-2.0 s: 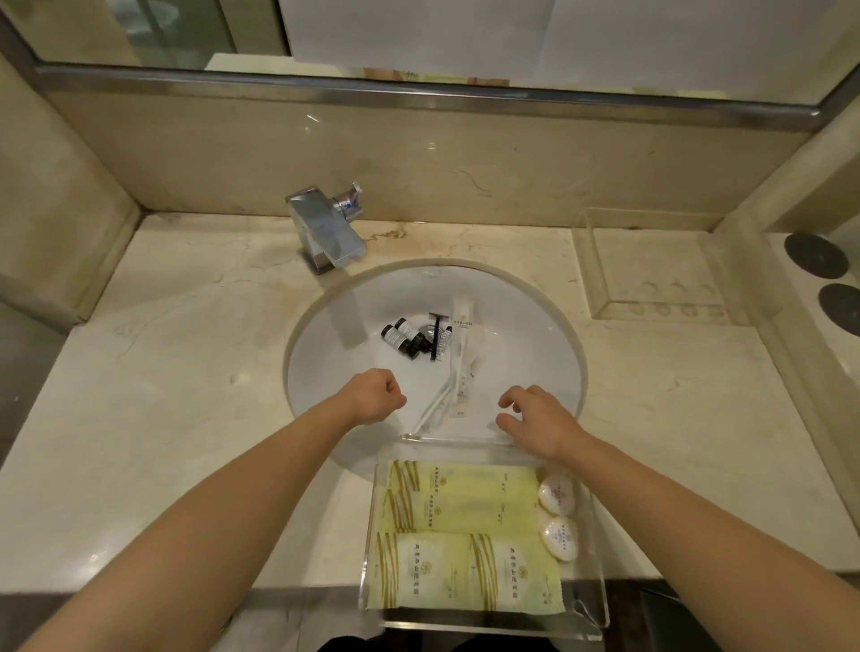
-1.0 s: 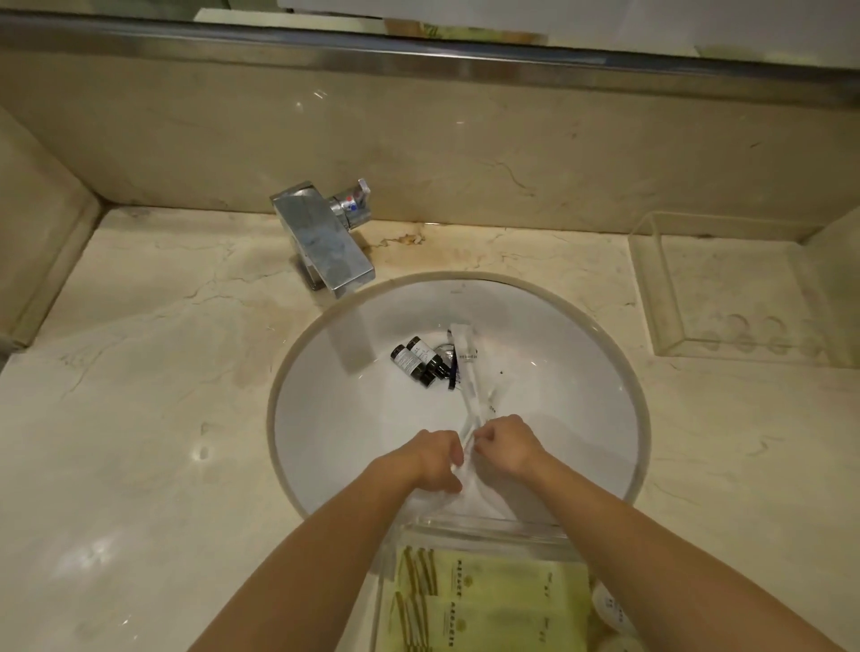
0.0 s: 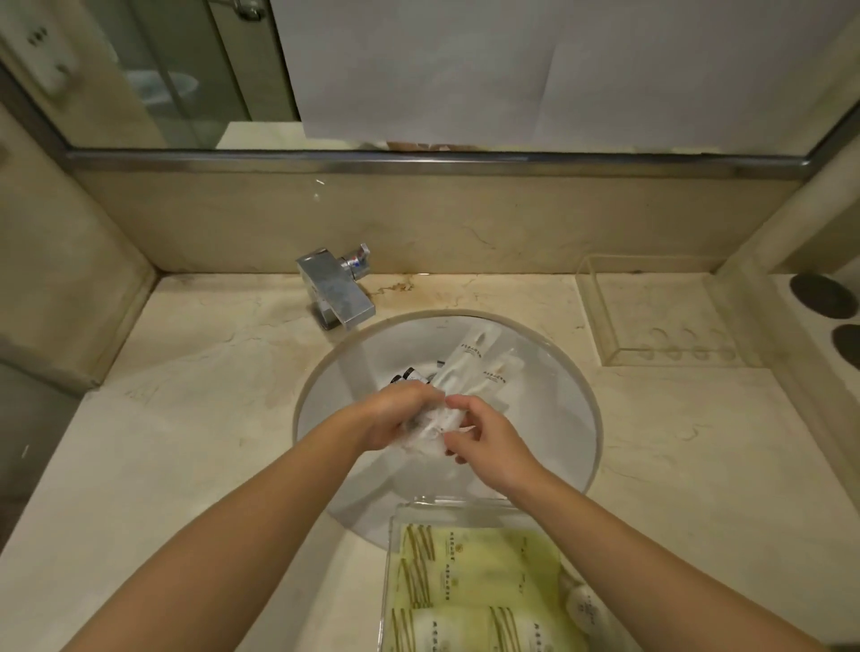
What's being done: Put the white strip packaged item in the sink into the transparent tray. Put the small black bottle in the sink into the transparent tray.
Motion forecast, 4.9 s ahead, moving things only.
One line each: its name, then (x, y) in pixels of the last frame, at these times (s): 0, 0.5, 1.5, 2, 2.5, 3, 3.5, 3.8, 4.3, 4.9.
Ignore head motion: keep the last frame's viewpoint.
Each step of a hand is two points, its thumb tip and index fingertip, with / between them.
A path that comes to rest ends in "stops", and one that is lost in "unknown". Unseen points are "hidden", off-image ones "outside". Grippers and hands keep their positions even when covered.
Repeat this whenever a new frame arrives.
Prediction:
white toothbrush packets: (460, 387) (471, 442) (491, 511) (494, 547) (492, 552) (485, 551) (487, 552) (481, 549) stops
small black bottle: (396, 379) (396, 379) (396, 379) (396, 379) (396, 379) (396, 379) (396, 379) (396, 379) (396, 379) (416, 407)
left hand: (442, 409)/(446, 412) (418, 466)/(432, 435) (424, 521)/(433, 509) (424, 544)/(438, 536) (421, 546)/(425, 531) (417, 561)/(394, 517) (416, 525)/(391, 487) (400, 430)/(381, 428) (400, 410)/(395, 413) (403, 408)/(401, 391)
right hand: (445, 434)/(442, 399) (572, 408)/(595, 383) (583, 510)/(578, 450) (570, 557)/(579, 555) (559, 581)/(577, 539) (552, 574)/(586, 511) (547, 535)/(590, 509) (538, 459)/(552, 470) (460, 413)/(459, 407) (435, 409)/(425, 408)

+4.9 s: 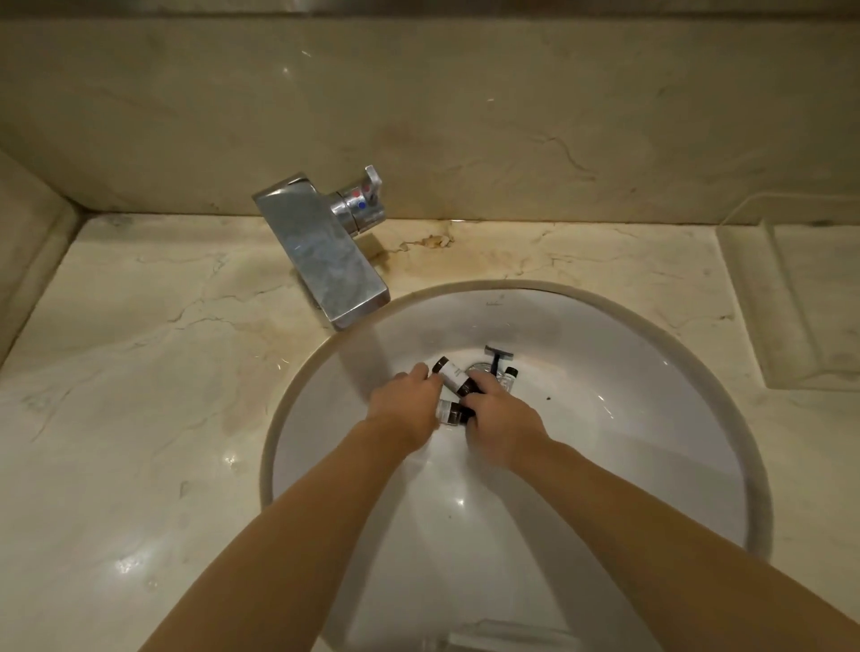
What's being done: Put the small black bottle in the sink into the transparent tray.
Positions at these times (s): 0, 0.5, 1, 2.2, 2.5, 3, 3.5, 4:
small black bottle: (450, 413) (444, 430) (468, 439) outside outside outside outside outside
small black bottle: (456, 378) (477, 409) (502, 418) outside outside outside outside outside
left hand: (433, 413)/(430, 387) (422, 445)/(425, 420) (457, 463)/(462, 426) outside outside outside outside outside
right hand: (477, 418)/(463, 412) (487, 421)/(497, 414) (502, 436)/(497, 414) outside outside outside outside outside

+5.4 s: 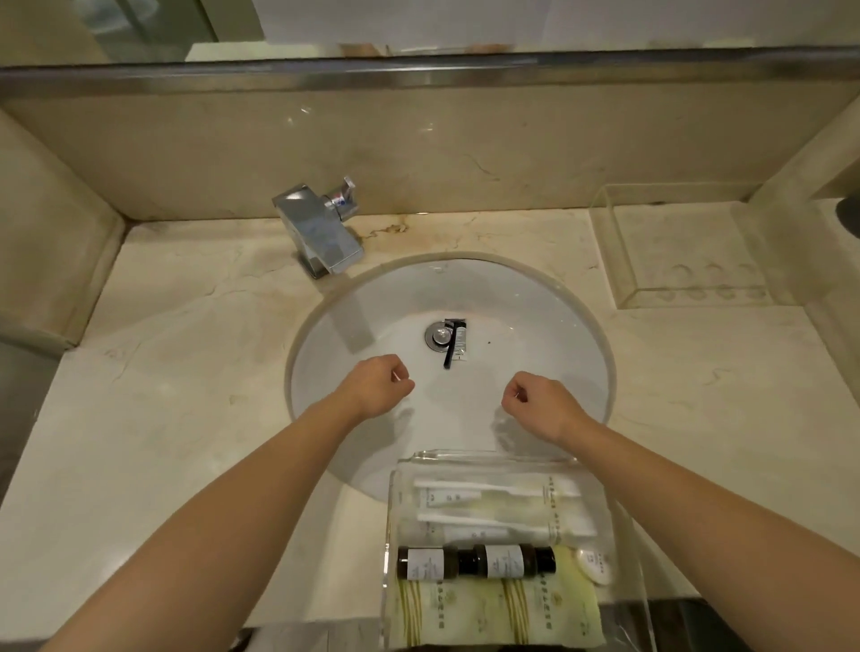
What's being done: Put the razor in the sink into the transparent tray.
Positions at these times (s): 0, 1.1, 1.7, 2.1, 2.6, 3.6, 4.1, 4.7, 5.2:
black razor: (451, 343) (440, 337) (459, 327) (475, 324) (499, 337) (529, 438) (527, 488) (545, 561) (540, 603)
small white tube with black cap: (461, 343) (448, 345) (459, 345) (482, 339) (494, 371) (488, 440) (494, 517) (465, 622) (472, 635)
left hand: (407, 382)/(404, 381) (452, 358)/(438, 348) (450, 359)/(444, 344) (474, 354)/(461, 340) (480, 364)/(493, 370) (467, 459)/(489, 449) (479, 511)/(492, 497) (459, 619)/(466, 595) (453, 624)/(467, 589)
right hand: (510, 399)/(508, 404) (454, 351)/(453, 340) (451, 339)/(455, 344) (465, 331)/(482, 336) (477, 356)/(488, 359) (528, 428)/(523, 446) (521, 487)/(516, 501) (568, 597)/(557, 593) (563, 621)/(553, 613)

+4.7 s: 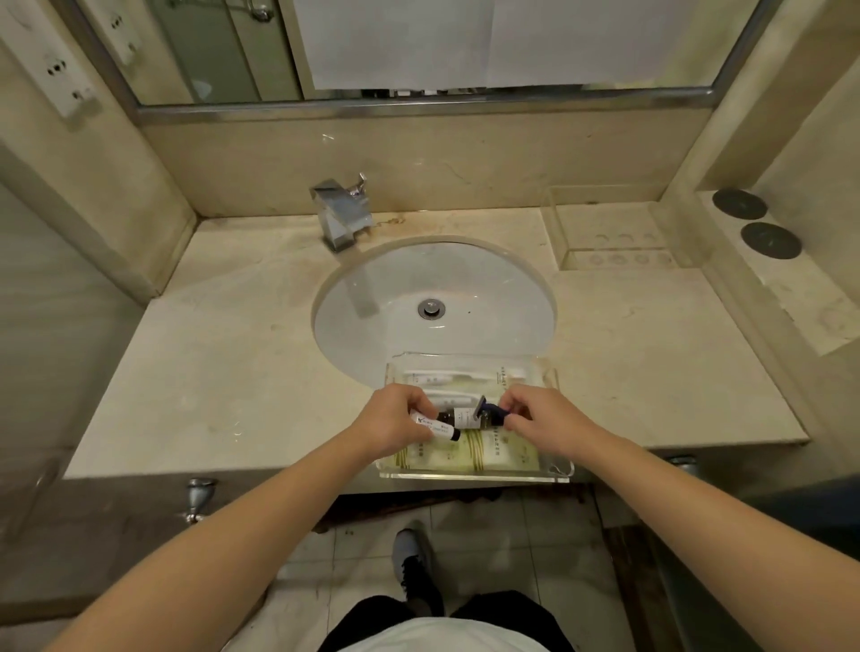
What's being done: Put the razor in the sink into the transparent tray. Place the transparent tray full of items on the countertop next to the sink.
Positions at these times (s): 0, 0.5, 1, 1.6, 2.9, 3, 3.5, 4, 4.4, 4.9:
black razor: (494, 410) (494, 446) (478, 450) (738, 144) stops
small white tube with black cap: (434, 426) (439, 445) (439, 446) (636, 203) stops
transparent tray of toiletries: (470, 418) (470, 418) (470, 418) (470, 418) (509, 358) (532, 354) (620, 334) (612, 317) (585, 310) (587, 279)
left hand: (431, 432)/(436, 418) (428, 445)/(439, 430) (432, 445)/(442, 434) (431, 420)/(430, 410) (439, 310)/(443, 315) (468, 302)/(473, 310) (576, 285)/(583, 291) (578, 272)/(568, 268) (552, 273)/(546, 269) (560, 268)/(545, 275)
right hand: (506, 420)/(498, 418) (504, 439)/(498, 438) (489, 445)/(487, 441) (491, 417)/(501, 422) (607, 348)/(597, 357) (633, 345)/(622, 353) (722, 328)/(716, 333) (714, 301)/(708, 306) (678, 289)/(670, 302) (675, 280)/(662, 307)

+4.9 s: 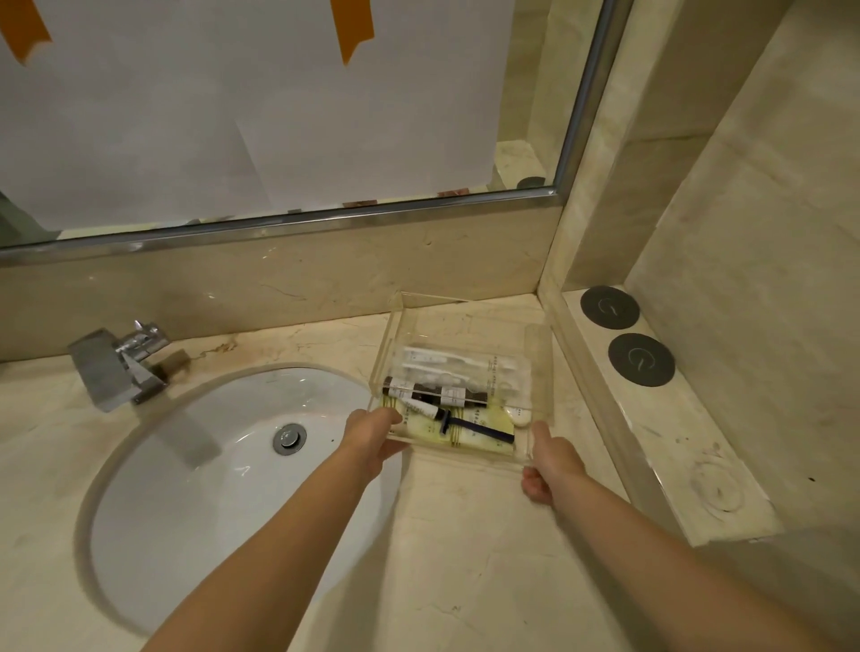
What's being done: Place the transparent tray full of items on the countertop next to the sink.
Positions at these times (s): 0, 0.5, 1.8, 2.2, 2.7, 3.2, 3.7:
transparent tray of toiletries: (457, 403) (462, 381) (461, 396) (462, 393) (464, 366) (477, 347) (484, 340)
left hand: (398, 421)/(390, 421) (408, 395)/(381, 392) (411, 404)/(393, 414) (417, 402)/(384, 410) (418, 392)/(376, 377) (428, 376)/(411, 377) (453, 364)/(441, 361)
right hand: (539, 422)/(531, 453) (521, 424)/(524, 430) (529, 453)/(529, 449) (526, 450)/(524, 445) (522, 418)/(518, 420) (526, 381)/(525, 384) (508, 358)/(547, 359)

